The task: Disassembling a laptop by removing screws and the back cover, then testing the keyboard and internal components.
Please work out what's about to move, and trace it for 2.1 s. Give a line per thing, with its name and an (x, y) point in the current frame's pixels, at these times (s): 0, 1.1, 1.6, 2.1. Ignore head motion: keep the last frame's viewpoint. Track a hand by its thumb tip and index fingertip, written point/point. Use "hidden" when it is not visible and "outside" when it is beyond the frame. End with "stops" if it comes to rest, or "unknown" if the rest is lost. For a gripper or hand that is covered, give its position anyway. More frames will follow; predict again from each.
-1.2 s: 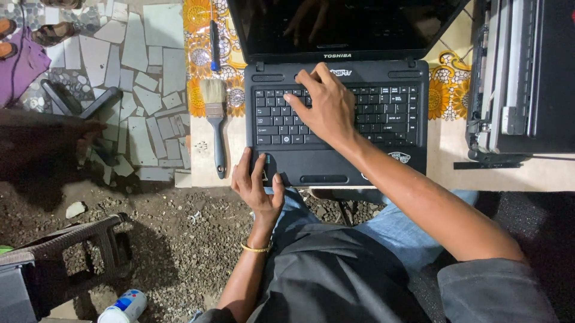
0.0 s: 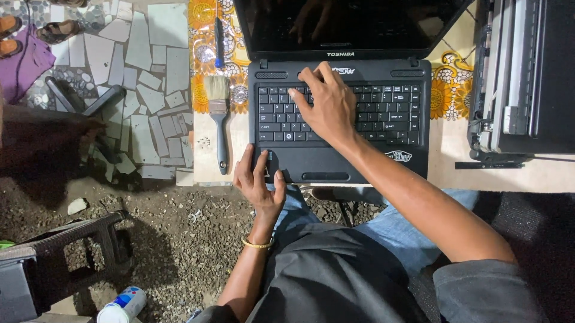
left hand: (279, 171)/(268, 152) (301, 182)/(270, 154) (298, 181)/(273, 155) (298, 182)/(225, 151)

